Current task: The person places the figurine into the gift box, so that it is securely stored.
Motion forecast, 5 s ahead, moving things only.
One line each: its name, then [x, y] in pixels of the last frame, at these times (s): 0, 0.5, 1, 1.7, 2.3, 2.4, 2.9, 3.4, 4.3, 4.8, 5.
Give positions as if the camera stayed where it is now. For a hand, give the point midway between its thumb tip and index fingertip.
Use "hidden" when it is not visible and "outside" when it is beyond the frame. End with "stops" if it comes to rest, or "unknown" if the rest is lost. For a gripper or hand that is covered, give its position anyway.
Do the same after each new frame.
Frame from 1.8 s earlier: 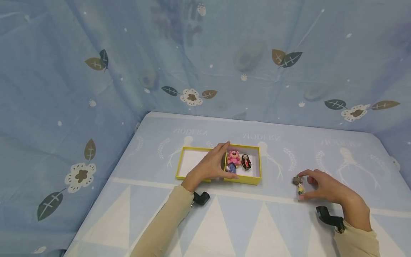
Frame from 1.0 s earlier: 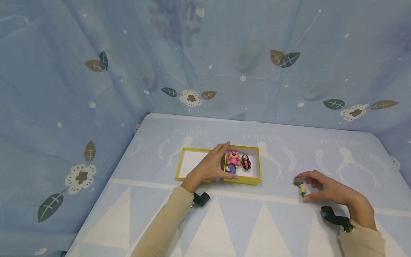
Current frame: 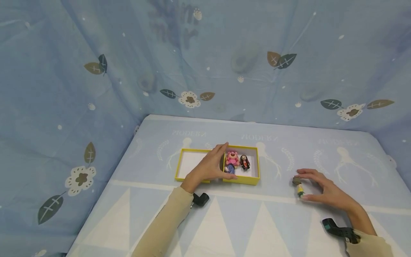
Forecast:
small gray-haired figurine in yellow shirt: [299, 187] [285, 181] [283, 178] [262, 166] [250, 162] [250, 164] stops
right hand: [298, 188] [284, 183] [281, 179] [260, 168] [248, 164] [247, 164] [248, 168] stops

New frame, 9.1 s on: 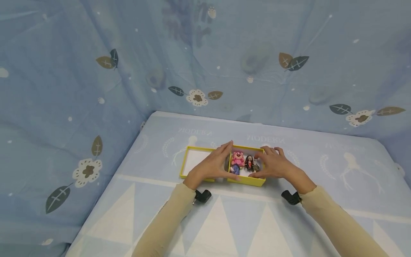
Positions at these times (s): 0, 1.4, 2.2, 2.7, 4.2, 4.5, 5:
yellow gift box lid with white interior: [199, 163] [199, 163] [200, 165] [200, 164] [243, 150] [249, 151] [252, 148]
left hand: [234, 158] [187, 163] [187, 163] [187, 162] [228, 147] [235, 150] [237, 149]
right hand: [251, 168] [215, 168] [213, 173] [212, 173] [254, 158] [262, 160] [264, 156]

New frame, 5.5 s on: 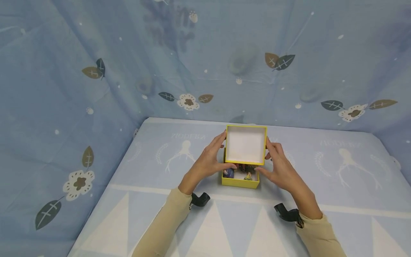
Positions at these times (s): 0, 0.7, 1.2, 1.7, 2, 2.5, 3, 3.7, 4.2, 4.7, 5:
yellow gift box lid with white interior: [246, 145] [249, 139] [251, 141] [251, 147] [250, 148] [250, 150] [249, 155] [249, 162] [247, 167] stops
left hand: [230, 149] [232, 148] [231, 147] [229, 150] [229, 155] [230, 160] stops
right hand: [260, 154] [263, 148] [270, 147] [269, 155] [267, 153] [264, 153] [263, 157] [258, 161] [255, 172] [255, 171] [254, 169]

